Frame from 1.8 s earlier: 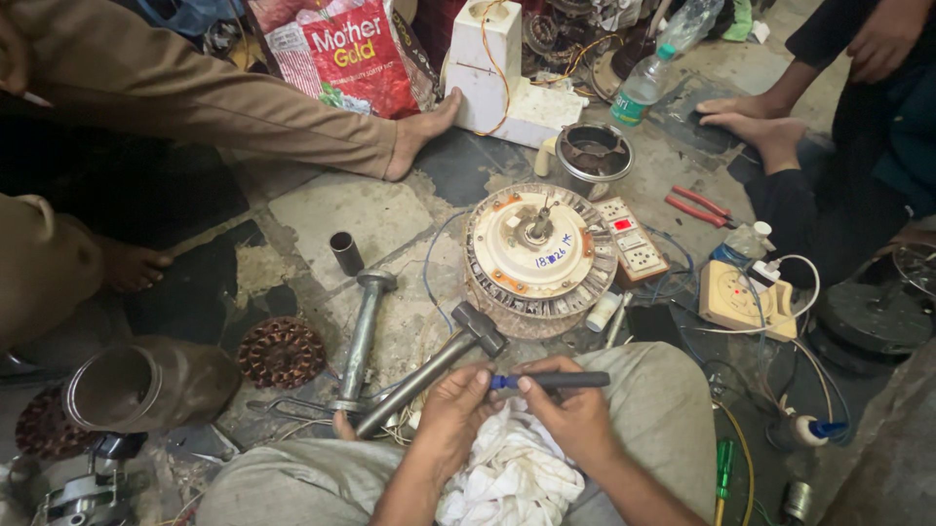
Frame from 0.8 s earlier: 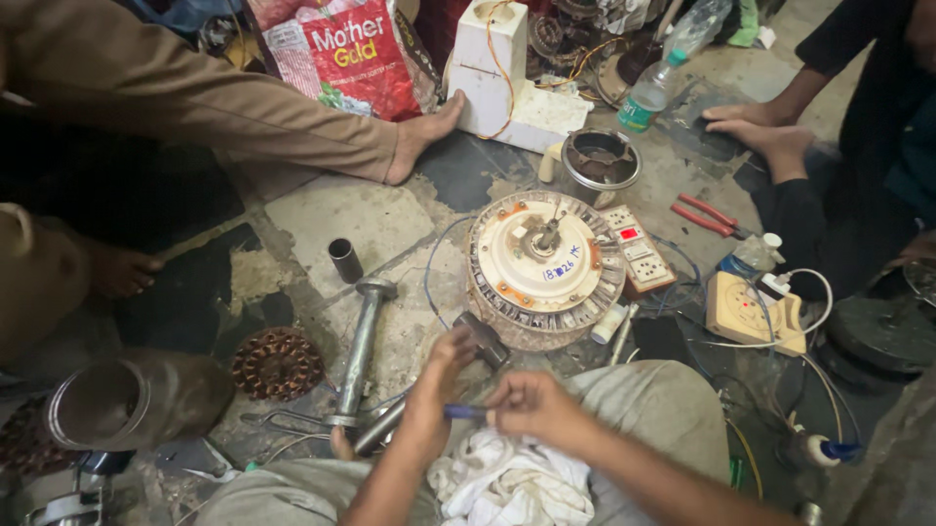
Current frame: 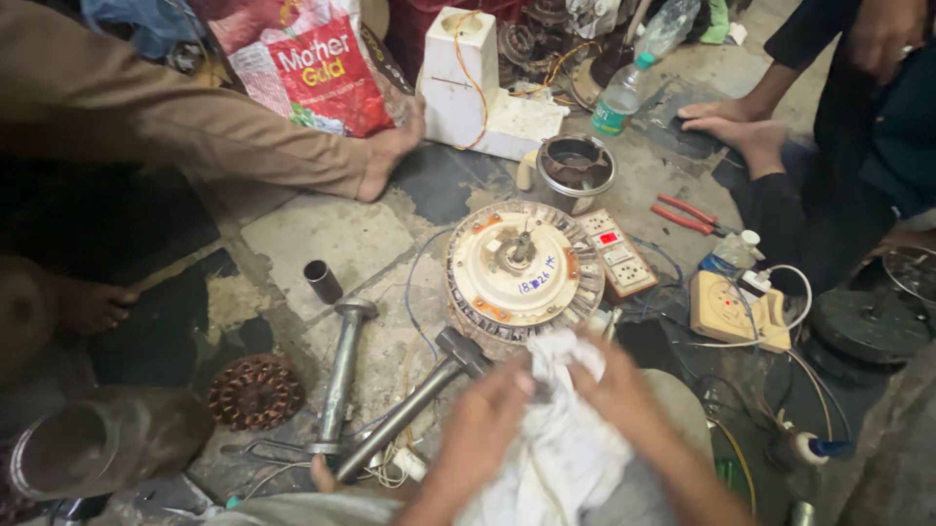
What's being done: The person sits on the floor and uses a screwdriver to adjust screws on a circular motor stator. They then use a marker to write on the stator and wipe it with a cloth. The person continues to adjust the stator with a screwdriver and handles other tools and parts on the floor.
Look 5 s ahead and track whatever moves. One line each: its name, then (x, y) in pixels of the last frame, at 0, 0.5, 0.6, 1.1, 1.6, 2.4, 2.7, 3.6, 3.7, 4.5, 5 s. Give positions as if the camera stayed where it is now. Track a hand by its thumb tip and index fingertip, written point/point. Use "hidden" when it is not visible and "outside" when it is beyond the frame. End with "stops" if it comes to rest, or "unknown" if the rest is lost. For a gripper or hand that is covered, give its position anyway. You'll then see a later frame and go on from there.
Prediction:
white cloth: (556, 431) (547, 347) (568, 342) (555, 346) (535, 377) (560, 360) (560, 377) (398, 414) (384, 415) (366, 428) (366, 428)
cream round fan motor: (516, 266) (511, 267) (513, 263) (515, 268) (526, 272) (523, 262) (528, 268) (516, 274) (523, 276) (483, 406) (505, 380)
left hand: (518, 379)/(515, 361) (465, 273)/(461, 271) (474, 285)/(470, 283) (475, 270)/(465, 260) (481, 276)/(457, 260) (532, 253)/(527, 222) (537, 250)/(527, 237) (434, 392)/(391, 334) (488, 387)/(443, 318) (554, 411)/(562, 430) (393, 375)/(461, 336)
right hand: (567, 361)/(575, 329) (551, 278)/(540, 258) (544, 302)/(542, 284) (552, 281)/(550, 261) (553, 371)/(530, 339) (594, 341)/(586, 327) (510, 396)/(503, 374) (573, 172)/(548, 207) (616, 166)/(584, 202) (661, 126)/(604, 243) (607, 237)/(563, 295)

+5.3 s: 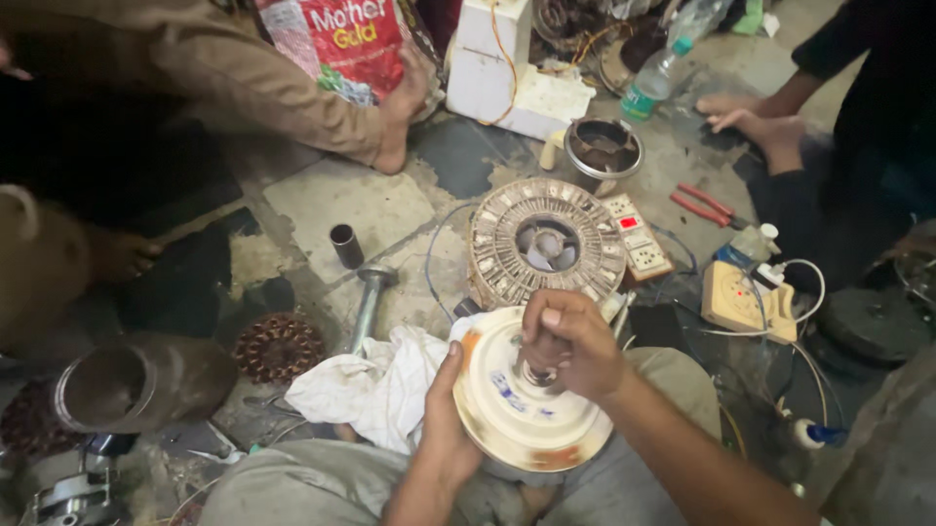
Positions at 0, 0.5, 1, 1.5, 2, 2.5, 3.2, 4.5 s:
white cloth: (373, 389) (373, 389) (373, 389) (373, 389) (373, 389) (373, 389) (373, 389) (534, 447)
cream round fan motor: (532, 389) (535, 294) (550, 264) (547, 263) (539, 290) (547, 261) (545, 259) (539, 257)
left hand: (463, 351)/(504, 340) (473, 273)/(502, 263) (497, 245)/(518, 241) (495, 247)/(458, 245) (479, 267)/(454, 260) (526, 270)/(505, 234) (525, 295)/(496, 252) (526, 399)/(512, 377)
right hand: (551, 315)/(535, 336) (562, 273)/(556, 261) (576, 248)/(578, 217) (629, 236)/(630, 238) (605, 271)/(636, 267) (624, 270)/(637, 267) (638, 490)/(647, 493) (517, 431)/(500, 395)

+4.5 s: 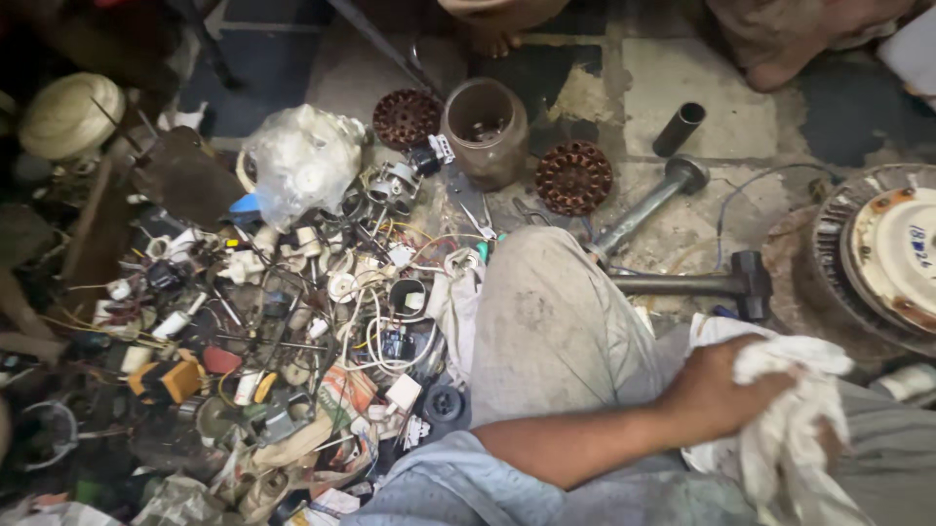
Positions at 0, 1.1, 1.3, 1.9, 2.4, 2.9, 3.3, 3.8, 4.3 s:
white cloth: (775, 424) (708, 460) (725, 466) (684, 451) (732, 452) (732, 397) stops
small grey plastic connector bracket: hidden hidden hidden (611, 264) (735, 260) (808, 222) (788, 213) (650, 137) (687, 188)
small white capacitor with wires: hidden (642, 325) (671, 334) (678, 333) stops
left hand: (793, 381)/(775, 354) (694, 475)/(704, 456) (698, 477)/(720, 443) (687, 484)/(681, 475) (706, 446)/(719, 432) (780, 252)/(784, 180) (756, 237)/(764, 185) (652, 147)/(642, 134) (700, 201)/(684, 166)
right hand: (765, 398)/(769, 357) (633, 338)/(653, 335) (654, 348)/(681, 327) (603, 278)/(610, 262) (715, 258)/(731, 244) (799, 258)/(832, 225) (798, 243)/(833, 209) (628, 327)/(629, 321) (586, 312)/(609, 311)

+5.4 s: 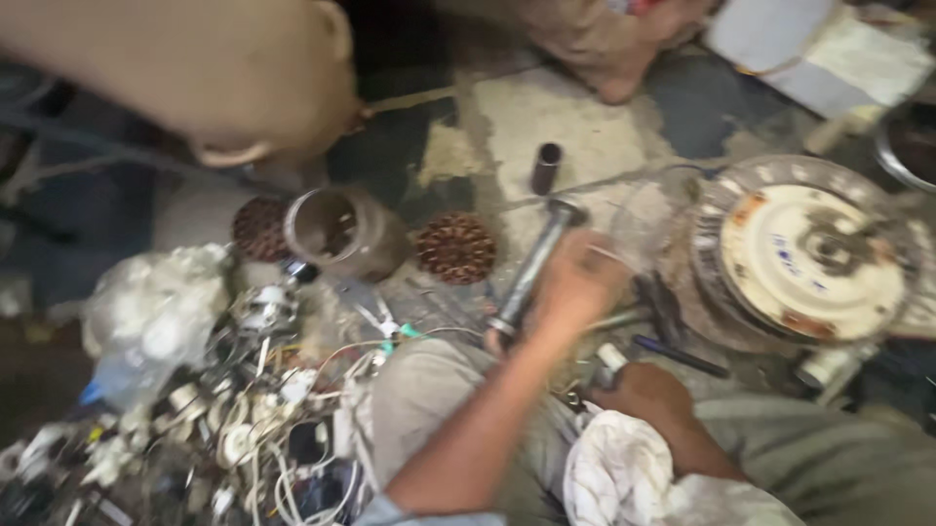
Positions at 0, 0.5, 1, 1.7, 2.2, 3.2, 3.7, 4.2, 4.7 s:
white cloth: (636, 475) (636, 475) outside outside (654, 450) (654, 450) (654, 450) outside outside
small grey plastic connector bracket: (611, 257) (648, 285) (723, 451) (674, 457) hidden hidden hidden hidden outside
copper-wound stator coil: (455, 247) (455, 247) (455, 247) (455, 247) (455, 247) (387, 332) stops
left hand: (614, 264)/(606, 248) (661, 291)/(644, 271) (715, 477)/(719, 446) (680, 473)/(680, 444) (507, 271)/(520, 227) (384, 342)/(377, 308) (461, 295)/(460, 271) outside/(647, 426) outside/(762, 503)
right hand: (586, 396)/(618, 388) (663, 439)/(643, 431) (740, 508)/(711, 477) (713, 508)/(690, 473) (686, 453)/(678, 427) (690, 486)/(698, 457) (687, 438)/(699, 408) outside/(690, 470) outside

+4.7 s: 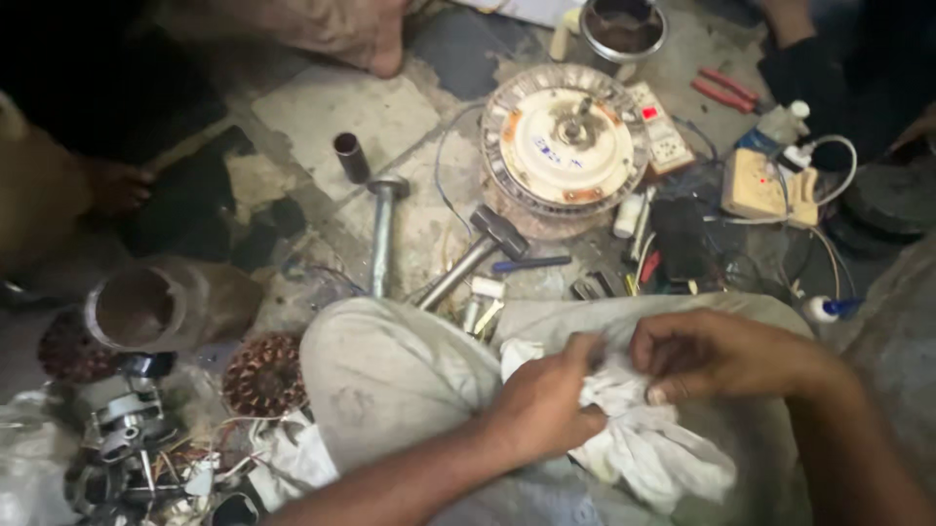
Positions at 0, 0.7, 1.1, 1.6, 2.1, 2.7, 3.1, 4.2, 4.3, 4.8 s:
white cloth: (636, 438) (608, 383) (529, 356) stops
small grey plastic connector bracket: (620, 355) (596, 260) (523, 337) (538, 348) (536, 352) (534, 357) (537, 335) (561, 291) (563, 287) (600, 251)
long flanged steel pipe: (383, 241) (383, 241) (378, 242) (452, 210) stops
short dark metal tube: (351, 158) (351, 158) (351, 158) (351, 158) (417, 120) (398, 127) stops
brownish plastic jar: (173, 304) (173, 304) (173, 304) (173, 304) (173, 304) (173, 304) (154, 304) (166, 257) stops
left hand: (605, 413)/(598, 339) (588, 397)/(576, 368) (387, 238)/(376, 232) (464, 198)/(442, 202) (428, 138)/(392, 108) (385, 204)/(365, 167) (192, 323)/(144, 318) (212, 352)/(202, 348) (226, 357)/(224, 353) (210, 349)/(199, 350)
right hand: (661, 398)/(645, 371) (606, 258)/(586, 260) (532, 320)/(526, 324) (546, 325)/(541, 329) (536, 325)/(534, 324) (533, 322)/(528, 325) (538, 313)/(533, 317) (542, 299)/(543, 262) (549, 298)/(554, 262) (602, 263)/(601, 248)

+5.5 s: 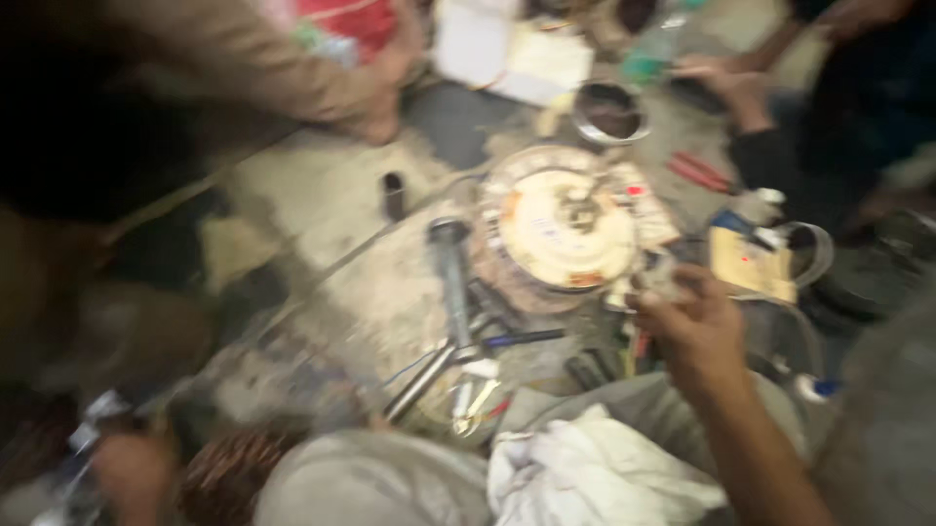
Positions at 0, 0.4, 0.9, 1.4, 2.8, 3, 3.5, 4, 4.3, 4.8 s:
cream round fan motor: (573, 228) (573, 228) (573, 228) (573, 228) (573, 228) (573, 228) (573, 228) (573, 228) (563, 231) (554, 234)
small grey plastic connector bracket: (658, 281) (644, 260) (598, 269) (539, 412) (478, 294) (475, 301) hidden hidden hidden hidden
red-handled wire cutter: (641, 345) (641, 345) (641, 345) (641, 345) (641, 345) (641, 345) (760, 298) (668, 310) (534, 370) (527, 362)
left hand: (176, 390)/(155, 409) (378, 308)/(378, 295) (454, 277)/(446, 260) (467, 281)/(460, 272) (457, 277)/(477, 278) (454, 282)/(472, 285) (394, 274)/(398, 276) (464, 248)/(437, 219) (562, 222)/(563, 182) (563, 210)/(556, 195)
right hand: (654, 303)/(672, 275) (646, 282)/(650, 252) (601, 293)/(609, 264) (517, 435)/(514, 394) (673, 342)/(689, 345) (704, 326)/(725, 335) (770, 329)/(784, 321) (697, 335)/(696, 322) (566, 371)/(562, 366) (587, 343)/(589, 343)

